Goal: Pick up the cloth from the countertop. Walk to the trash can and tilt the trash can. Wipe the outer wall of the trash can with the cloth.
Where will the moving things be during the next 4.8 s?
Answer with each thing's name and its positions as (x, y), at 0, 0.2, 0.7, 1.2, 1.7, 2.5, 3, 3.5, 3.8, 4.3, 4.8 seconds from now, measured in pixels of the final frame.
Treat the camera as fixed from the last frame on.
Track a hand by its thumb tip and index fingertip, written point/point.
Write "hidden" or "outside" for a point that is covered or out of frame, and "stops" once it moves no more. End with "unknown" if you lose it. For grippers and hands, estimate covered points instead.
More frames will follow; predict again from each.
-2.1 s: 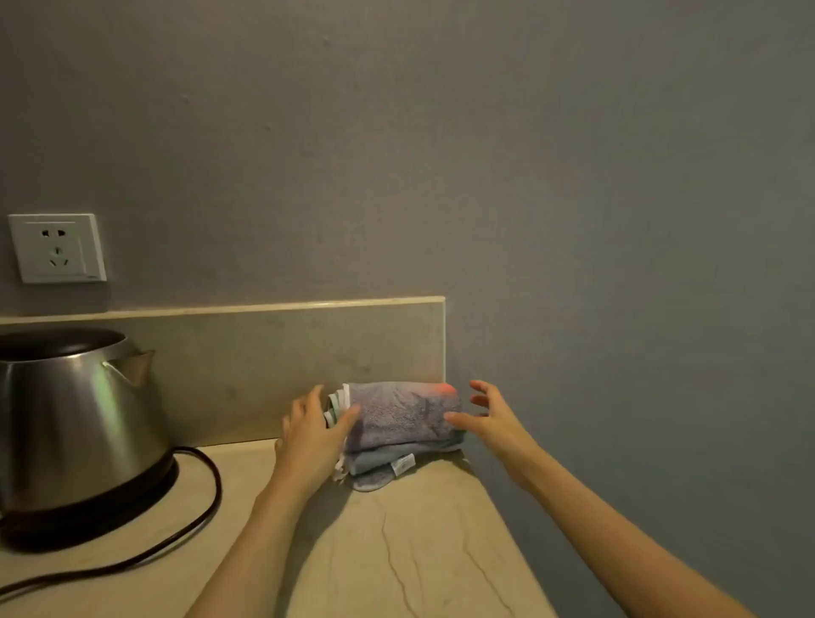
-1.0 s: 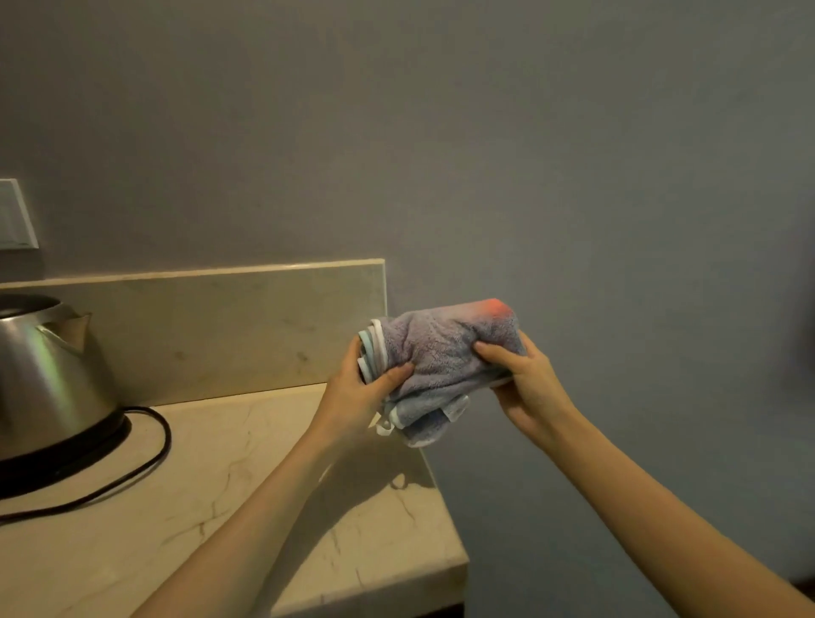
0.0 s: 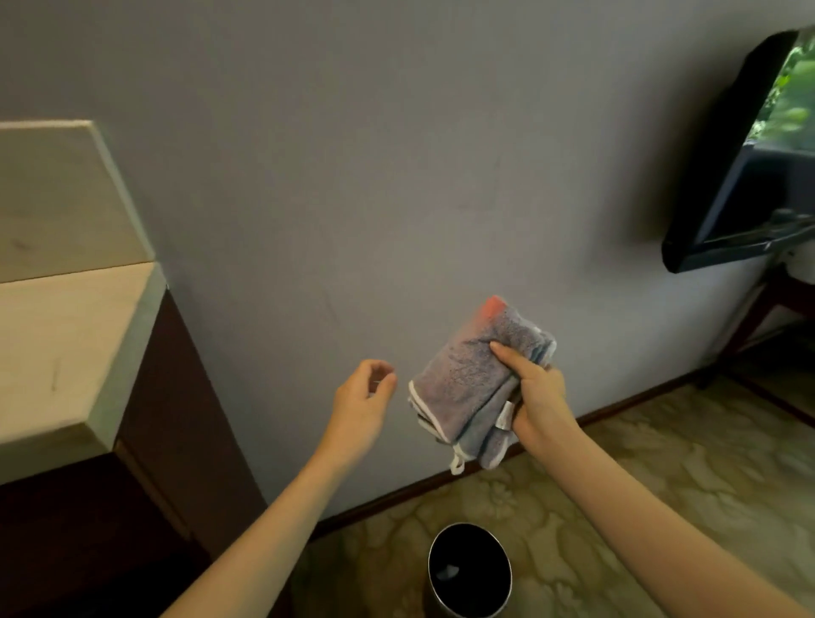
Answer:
gray-purple cloth: (481, 380) (488, 413) (489, 527) outside outside outside outside outside outside outside outside
black trash can with silver rim: (469, 580) (469, 580) (469, 580) (469, 580) (469, 580) (461, 604) (436, 606) (420, 615) (424, 615) (416, 617) (413, 602)
left hand: (393, 373)/(398, 371) (385, 404)/(401, 413) (384, 496)/(396, 506) (412, 591)/(422, 605) (447, 616)/(452, 611) (449, 612)/(453, 617) (432, 578)/(431, 589) (419, 562)/(415, 579) (432, 573)/(433, 572) (405, 582)/(412, 580) (394, 560)/(399, 550)
right hand: (488, 348)/(493, 351) (495, 383)/(503, 382) (490, 506)/(503, 491) (510, 608)/(525, 598) outside outside outside outside outside outside outside

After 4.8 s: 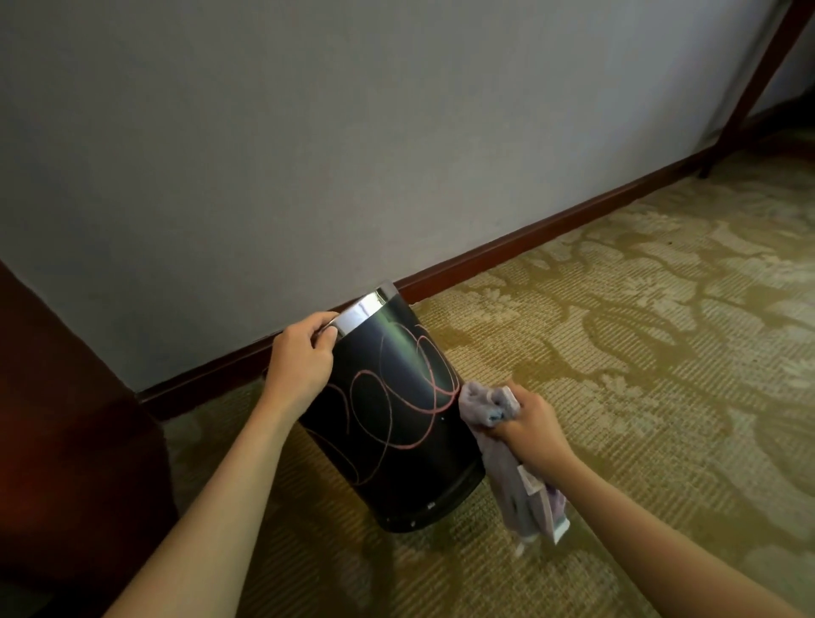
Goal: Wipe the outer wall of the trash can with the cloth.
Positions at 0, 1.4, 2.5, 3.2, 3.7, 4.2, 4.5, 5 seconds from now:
gray-purple cloth: (512, 459) (513, 420) (504, 381) (502, 417) (499, 417) (497, 375) (503, 359) (509, 421)
black trash can with silver rim: (386, 410) (391, 407) (400, 411) (397, 408) (391, 405) (408, 399) (409, 393) (395, 390)
left hand: (330, 327)/(340, 314) (342, 323)/(355, 308) (362, 328)/(375, 308) (364, 318)/(373, 303) (359, 317)/(378, 303) (382, 303)/(401, 294) (387, 297)/(410, 293) (362, 300)/(387, 286)
right hand: (485, 422)/(498, 417) (478, 416)/(450, 397) (468, 369)/(443, 345) (468, 416)/(441, 393) (460, 452)/(436, 432) (460, 402)/(438, 379) (472, 388)/(448, 371) (465, 458)/(445, 445)

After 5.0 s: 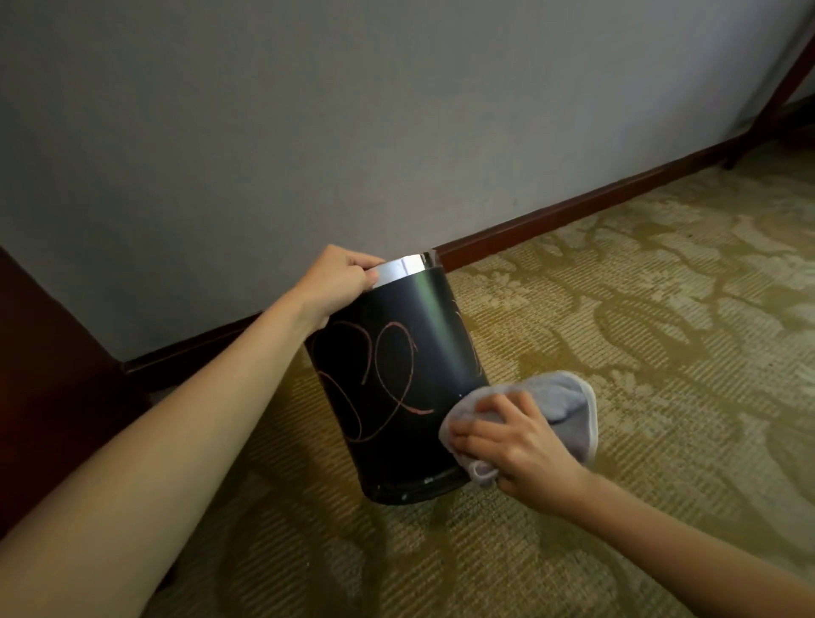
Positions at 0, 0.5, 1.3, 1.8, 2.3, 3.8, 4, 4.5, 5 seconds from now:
gray-purple cloth: (522, 420) (522, 414) (527, 430) (520, 423) (518, 344) (527, 412) (546, 405) (582, 422) (571, 361)
black trash can with silver rim: (399, 377) (407, 377) (410, 381) (413, 388) (428, 395) (413, 388) (430, 387) (459, 379) (464, 380)
left hand: (369, 279)/(397, 265) (390, 278)/(418, 267) (392, 281)/(418, 272) (404, 289)/(436, 278) (418, 291)/(444, 285) (330, 306)/(356, 299) (349, 305)/(375, 298) (419, 278)/(441, 271) (429, 276)/(450, 268)
right hand: (472, 456)/(451, 442) (471, 455)/(450, 442) (472, 477)/(450, 463) (468, 471)/(442, 446) (479, 355)/(446, 328) (481, 440)/(453, 416) (503, 422)/(475, 403) (537, 450)/(512, 433) (538, 378)/(506, 353)

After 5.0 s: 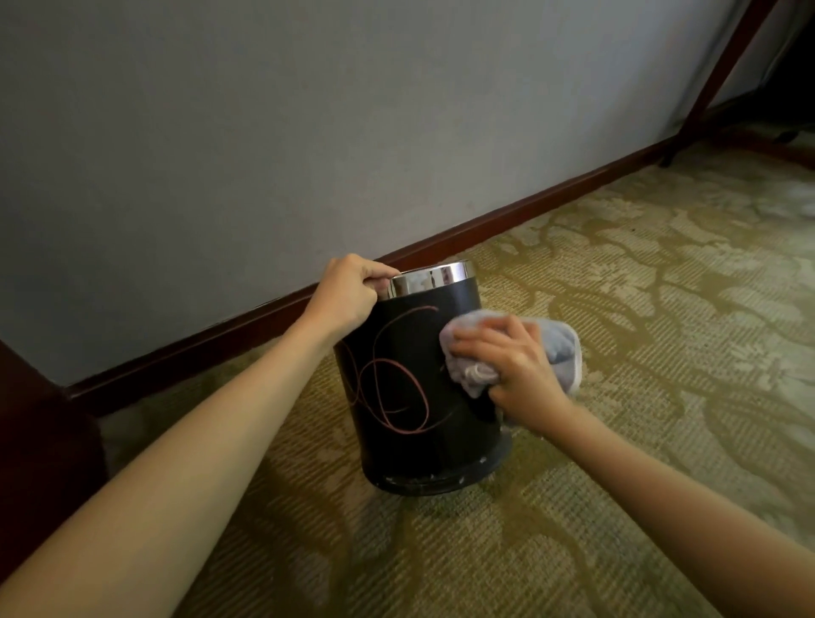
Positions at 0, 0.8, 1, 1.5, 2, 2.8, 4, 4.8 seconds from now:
gray-purple cloth: (512, 353) (523, 434) (521, 395) (528, 446) (512, 381) (525, 442) (519, 353) (530, 420)
black trash can with silver rim: (415, 378) (415, 381) (416, 384) (413, 382) (415, 385) (421, 381) (431, 376) (423, 369)
left hand: (375, 279)/(396, 271) (370, 292)/(395, 280) (388, 294)/(410, 281) (384, 290)/(403, 281) (396, 296)/(407, 288) (407, 295)/(418, 285) (435, 284)/(440, 277) (420, 277)/(422, 273)
right hand: (483, 372)/(452, 350) (468, 475)/(448, 459) (484, 416)/(456, 400) (481, 491)/(462, 486) (473, 416)/(442, 401) (470, 489)/(456, 482) (479, 374)/(451, 350) (476, 455)/(455, 439)

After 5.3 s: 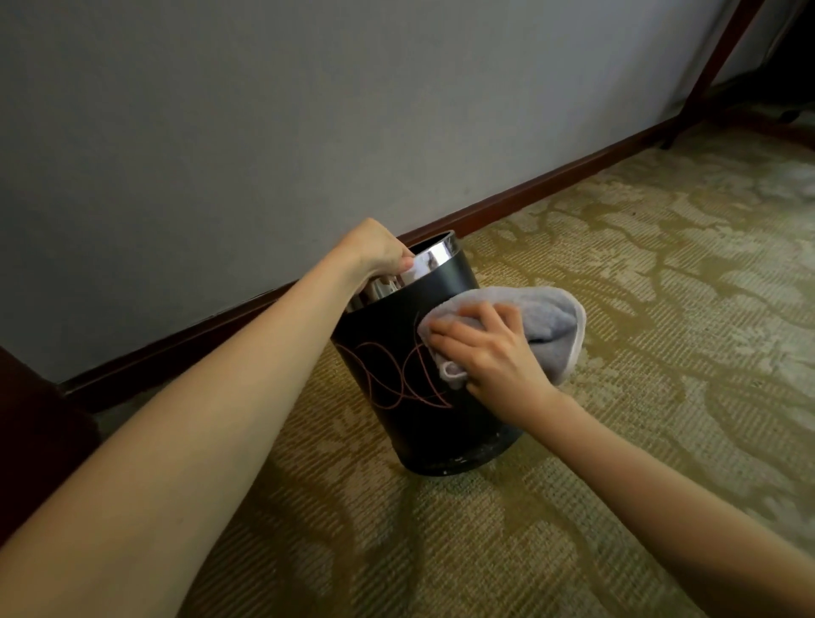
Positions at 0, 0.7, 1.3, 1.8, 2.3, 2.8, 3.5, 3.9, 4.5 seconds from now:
gray-purple cloth: (507, 334) (507, 326) (504, 324) (523, 400) (518, 401) (533, 403) (520, 436) (490, 313) (491, 321)
black trash can with silver rim: (420, 356) (425, 360) (426, 363) (413, 355) (408, 352) (424, 350) (394, 393) (401, 390) (396, 380)
left hand: (410, 261)/(410, 256) (425, 270)/(427, 268) (426, 275)/(426, 275) (403, 266)/(399, 267) (395, 265)/(401, 271) (346, 308)/(366, 314) (369, 282)/(372, 301) (378, 275)/(383, 294) (370, 267)/(376, 283)
right hand: (454, 355)/(429, 335) (458, 352)/(432, 331) (444, 351)/(423, 333) (454, 434)/(450, 427) (451, 447)/(451, 447) (468, 442)/(458, 432) (485, 431)/(459, 410) (465, 305)/(428, 283) (463, 323)/(427, 307)

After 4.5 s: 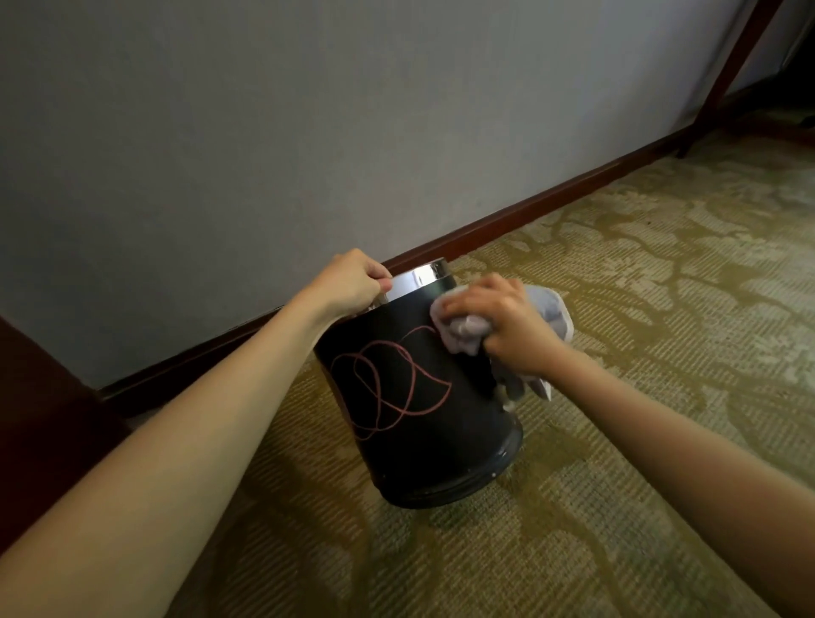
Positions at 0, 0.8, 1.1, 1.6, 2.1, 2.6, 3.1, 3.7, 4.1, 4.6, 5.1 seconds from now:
gray-purple cloth: (504, 329) (509, 332) (540, 415) (536, 422) (519, 363) (522, 335) (529, 399) (532, 435) (527, 423) (526, 372) (524, 384)
black trash can with silver rim: (414, 385) (419, 389) (410, 391) (409, 393) (423, 394) (428, 394) (419, 387) (424, 388) (427, 390) stops
left hand: (389, 278)/(394, 293) (406, 285)/(409, 299) (396, 288)/(401, 301) (396, 291)/(400, 301) (419, 291)/(421, 295) (427, 288)/(430, 293) (422, 287)/(425, 292) (430, 286)/(431, 291) (437, 293)/(430, 303) (449, 292)/(438, 296) (450, 291)/(438, 291)
right hand: (478, 330)/(443, 315) (485, 338)/(452, 321) (497, 465)/(476, 460) (489, 474)/(468, 464) (477, 383)/(452, 369) (476, 356)/(451, 342) (477, 433)/(458, 424) (476, 468)/(461, 458) (473, 461)/(454, 452) (474, 387)/(449, 365) (463, 402)/(443, 387)

